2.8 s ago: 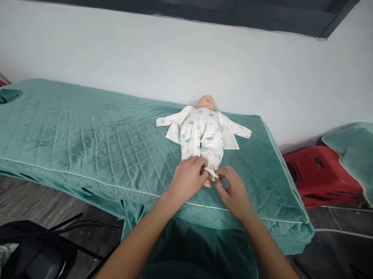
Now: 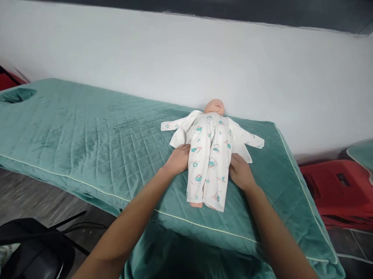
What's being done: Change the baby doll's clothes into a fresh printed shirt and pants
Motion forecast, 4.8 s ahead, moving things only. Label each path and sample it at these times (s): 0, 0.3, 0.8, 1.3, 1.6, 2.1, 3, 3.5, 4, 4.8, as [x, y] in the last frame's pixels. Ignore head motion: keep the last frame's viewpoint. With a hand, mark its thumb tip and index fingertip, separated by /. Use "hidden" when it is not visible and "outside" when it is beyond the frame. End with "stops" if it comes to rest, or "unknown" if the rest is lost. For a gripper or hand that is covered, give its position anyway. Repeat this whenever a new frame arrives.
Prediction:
white printed baby shirt: [212, 130] [213, 132] [213, 134] [211, 135] [209, 132] [207, 133] [209, 140] stops
left hand: [194, 158]/[195, 157] [190, 165]/[197, 165] [176, 144]/[171, 140] [174, 138]/[172, 139] [181, 135]/[180, 136] [208, 137]/[211, 142] [212, 114]/[214, 115] [211, 115]/[213, 116] [210, 118]/[214, 117] [208, 117]/[216, 117]
right hand: [230, 165]/[221, 163] [232, 167]/[224, 166] [250, 158]/[250, 156] [250, 149]/[249, 149] [232, 142]/[237, 141] [233, 132]/[233, 134] [216, 118]/[217, 122] [214, 114]/[214, 115] [210, 121]/[211, 117] [214, 121]/[216, 117]

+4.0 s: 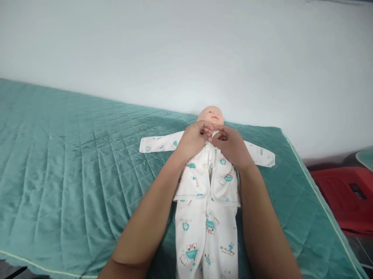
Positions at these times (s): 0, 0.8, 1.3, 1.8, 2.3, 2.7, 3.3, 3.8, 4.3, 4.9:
left hand: [209, 134]/[215, 132] [206, 133]/[216, 132] [205, 133]/[214, 131] [206, 133]/[215, 131] [205, 134]/[212, 133] [210, 149]/[212, 149] [216, 148]/[215, 152] [213, 151]/[213, 153] [213, 154]/[214, 156] [209, 152]/[213, 150]
right hand: [210, 138]/[210, 131] [215, 140]/[217, 133] [212, 149]/[213, 138] [211, 147]/[212, 134] [213, 148]/[216, 135] [218, 153]/[221, 157] [219, 152]/[218, 150] [212, 159]/[216, 151] [209, 162]/[216, 151] [213, 159]/[214, 152]

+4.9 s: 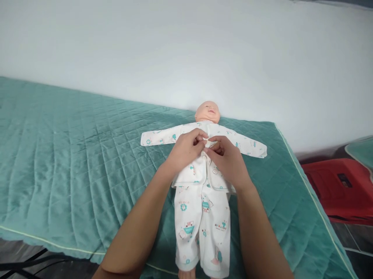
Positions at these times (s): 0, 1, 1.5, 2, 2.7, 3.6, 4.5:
left hand: [204, 142]/[208, 141] [206, 141]/[205, 140] [208, 157]/[206, 159] [203, 161]/[201, 163] [208, 161]/[206, 160] [203, 164]/[205, 162] [200, 164]/[205, 158]
right hand: [207, 148]/[209, 142] [211, 141]/[211, 142] [204, 164]/[215, 167] [210, 162]/[215, 169] [207, 154]/[213, 167] [210, 150]/[211, 161] [207, 151]/[210, 162]

